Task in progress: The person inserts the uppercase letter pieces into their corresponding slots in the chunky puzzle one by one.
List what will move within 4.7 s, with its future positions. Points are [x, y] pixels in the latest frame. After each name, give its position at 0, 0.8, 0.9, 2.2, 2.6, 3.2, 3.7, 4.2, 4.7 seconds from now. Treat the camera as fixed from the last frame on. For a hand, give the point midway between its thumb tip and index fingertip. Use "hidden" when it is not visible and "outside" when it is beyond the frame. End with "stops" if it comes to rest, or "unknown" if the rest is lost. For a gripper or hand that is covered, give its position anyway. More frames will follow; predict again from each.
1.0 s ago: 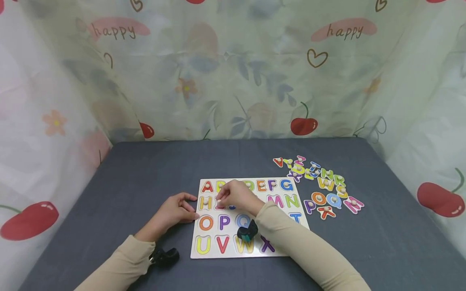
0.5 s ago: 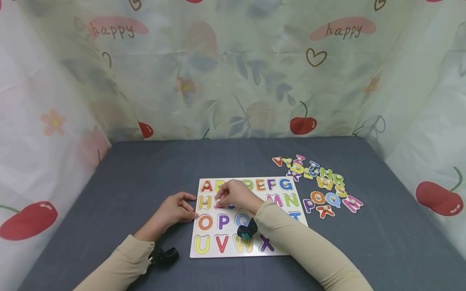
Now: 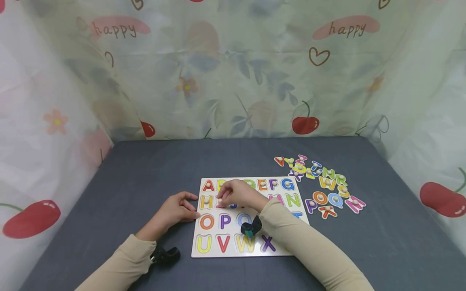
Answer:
blue letter J piece: [316, 171] hidden hidden [316, 170] [316, 171] [316, 169] [299, 165] [270, 168] [246, 187]
right hand: [219, 200] [268, 163] [275, 159] [314, 170] [315, 172] [314, 169] [299, 162] [270, 166] [247, 185]

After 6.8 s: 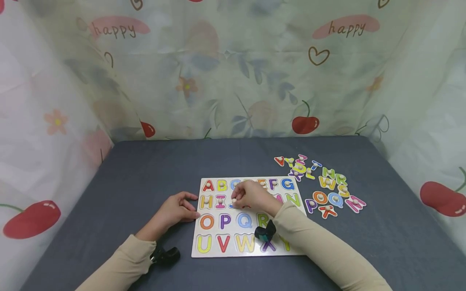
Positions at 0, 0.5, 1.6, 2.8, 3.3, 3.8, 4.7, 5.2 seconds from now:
red letter K piece: [328, 211] [328, 211] [328, 211] [326, 211] [328, 209] [303, 189] [247, 194] [245, 201]
right hand: [234, 200] [245, 185] [324, 172] [322, 207] [323, 203] [299, 186] [245, 190] [243, 197]

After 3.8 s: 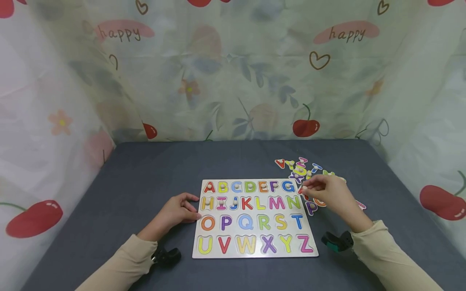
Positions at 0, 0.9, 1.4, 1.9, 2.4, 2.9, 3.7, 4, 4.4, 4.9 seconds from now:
red letter K piece: [304, 191] [248, 196] [246, 202] stops
right hand: [299, 188] [246, 191] [244, 198] [243, 201] [242, 200] [244, 197] [292, 161] [306, 163] [307, 169] [306, 174]

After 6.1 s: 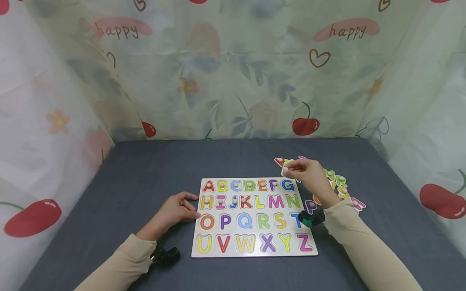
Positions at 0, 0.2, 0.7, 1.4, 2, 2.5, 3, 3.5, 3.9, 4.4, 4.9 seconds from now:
yellow-green letter L piece: [285, 171] [275, 177] [259, 198] [258, 202] stops
right hand: [283, 169] [273, 177] [258, 196] [256, 200] [256, 201] [264, 188] [302, 167] [345, 175] [349, 193] [348, 201] [348, 198]

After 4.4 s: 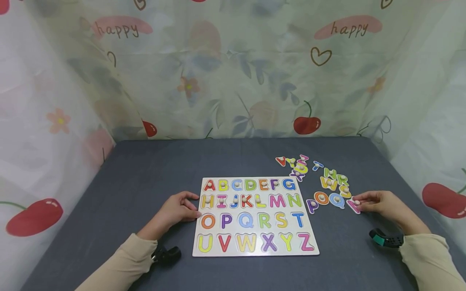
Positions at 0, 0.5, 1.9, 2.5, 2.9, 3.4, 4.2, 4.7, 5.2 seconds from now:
pink letter M piece: [355, 205] [355, 201] [278, 198] stops
right hand: [349, 200] [349, 197] [275, 195] [274, 198] [274, 198] [274, 198] [317, 162] [327, 165] [326, 170]

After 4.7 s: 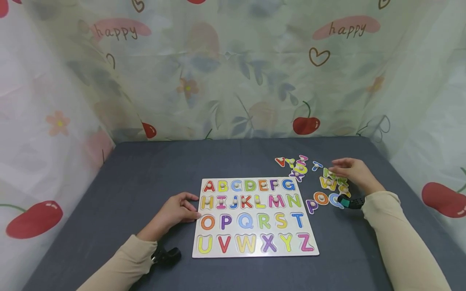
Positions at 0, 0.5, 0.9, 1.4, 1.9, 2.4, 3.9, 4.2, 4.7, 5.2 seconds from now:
green letter N piece: [329, 174] [329, 173] [328, 173] [329, 166] [317, 165] [300, 182] [291, 200] stops
right hand: [326, 165] [325, 170] [325, 173] [325, 166] [313, 165] [298, 183] [290, 198] [289, 198] [297, 189] [317, 180]

